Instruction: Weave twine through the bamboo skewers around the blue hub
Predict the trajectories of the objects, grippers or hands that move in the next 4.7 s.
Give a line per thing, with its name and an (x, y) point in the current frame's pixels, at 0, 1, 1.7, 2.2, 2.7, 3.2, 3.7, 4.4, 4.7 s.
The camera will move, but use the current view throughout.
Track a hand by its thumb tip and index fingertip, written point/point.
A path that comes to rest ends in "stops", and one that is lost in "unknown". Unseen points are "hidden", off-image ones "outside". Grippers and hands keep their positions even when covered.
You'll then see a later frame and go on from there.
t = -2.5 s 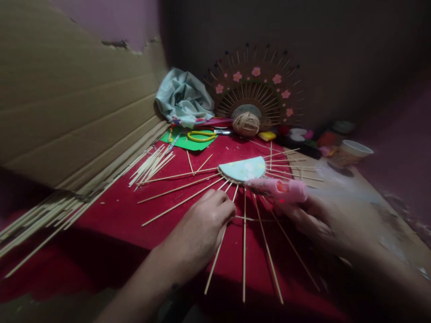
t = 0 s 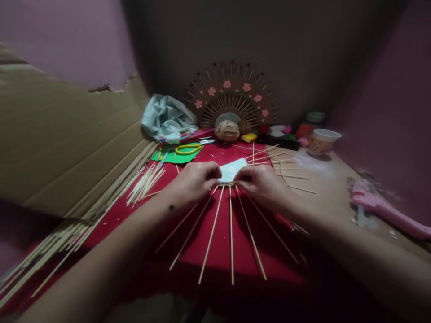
right hand: (237, 183)/(233, 185) (231, 185)/(229, 187) (230, 185)/(231, 188) (229, 185)/(231, 187) (229, 186)/(231, 187) (235, 186)/(228, 188) (235, 188)/(227, 190) stops

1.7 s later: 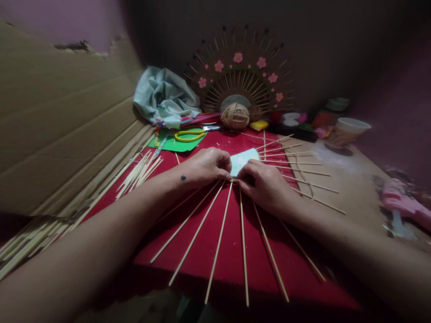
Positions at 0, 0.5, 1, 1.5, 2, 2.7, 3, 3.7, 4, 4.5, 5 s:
right hand: (239, 180)/(240, 183) (238, 180)/(241, 182) (238, 181)/(240, 182) (246, 181)/(237, 183) (245, 183)/(235, 185) (244, 185)/(235, 186) (246, 186)/(235, 186) (247, 184)/(239, 183) stops

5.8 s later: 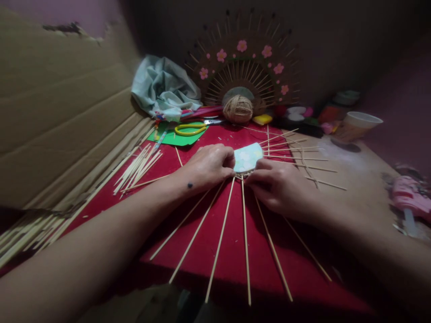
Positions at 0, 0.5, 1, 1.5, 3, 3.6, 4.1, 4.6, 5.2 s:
bamboo skewer fan with blue hub: (245, 160) (245, 160) (246, 158) (244, 158) (243, 163) (246, 147) (219, 102) (196, 109) (203, 147)
strand of twine: (304, 164) (304, 165) (305, 164) (304, 161) (291, 184) (350, 181) hidden outside (339, 92)
left hand: (233, 172)/(231, 169) (233, 172)/(231, 170) (235, 172)/(231, 170) (231, 173)/(232, 169) (189, 177)/(197, 165) (184, 179)/(198, 128) (195, 103)/(202, 88) (135, 31)/(164, 44) (186, 77)/(202, 94)
right hand: (254, 185)/(246, 188) (253, 186)/(247, 185) (243, 177)/(241, 178) (249, 175)/(244, 179) (265, 177)/(261, 183) (310, 136)/(314, 135) unknown

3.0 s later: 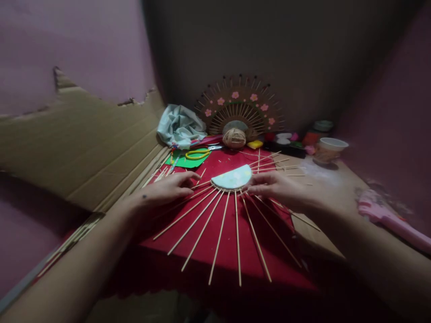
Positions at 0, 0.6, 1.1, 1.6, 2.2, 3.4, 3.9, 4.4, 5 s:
bamboo skewer fan with blue hub: (233, 180) (228, 171) (211, 151) (200, 152) (205, 171) (226, 177) (227, 182) (228, 186) (227, 187)
strand of twine: (269, 196) (291, 190) (352, 92) (356, 119) (294, 132) (308, 193) (308, 193) (308, 193) hidden
pink hot glue gun: (387, 216) (387, 216) (387, 216) (387, 216) (387, 216) (387, 216) hidden hidden (288, 173)
left hand: (196, 191)/(202, 183) (193, 190)/(202, 160) (200, 153)/(203, 145) (175, 125)/(186, 124) (196, 136)/(204, 141) (218, 151)/(218, 151) (219, 154)/(216, 153) (220, 156)/(218, 154) (219, 158)/(220, 156)
right hand: (248, 190)/(246, 194) (262, 165)/(264, 164) outside outside (339, 105)/(339, 109) (381, 219)/(391, 192) unknown

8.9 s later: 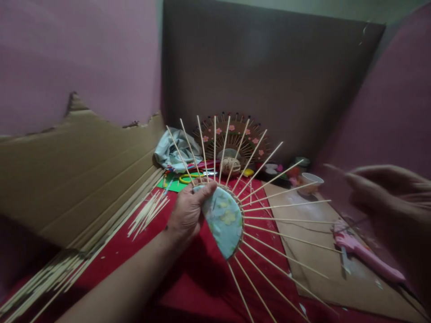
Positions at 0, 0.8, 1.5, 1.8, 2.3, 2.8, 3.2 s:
bamboo skewer fan with blue hub: (225, 217) (224, 223) stops
strand of twine: (317, 235) (238, 199) (229, 193) (228, 193) (231, 195) (227, 194) (231, 195)
right hand: (344, 181)/(345, 180) (239, 194)/(236, 197) (235, 199)/(230, 199) (234, 201)/(229, 199) (234, 195)/(229, 196) (232, 199)/(225, 199) (237, 197)/(229, 194)

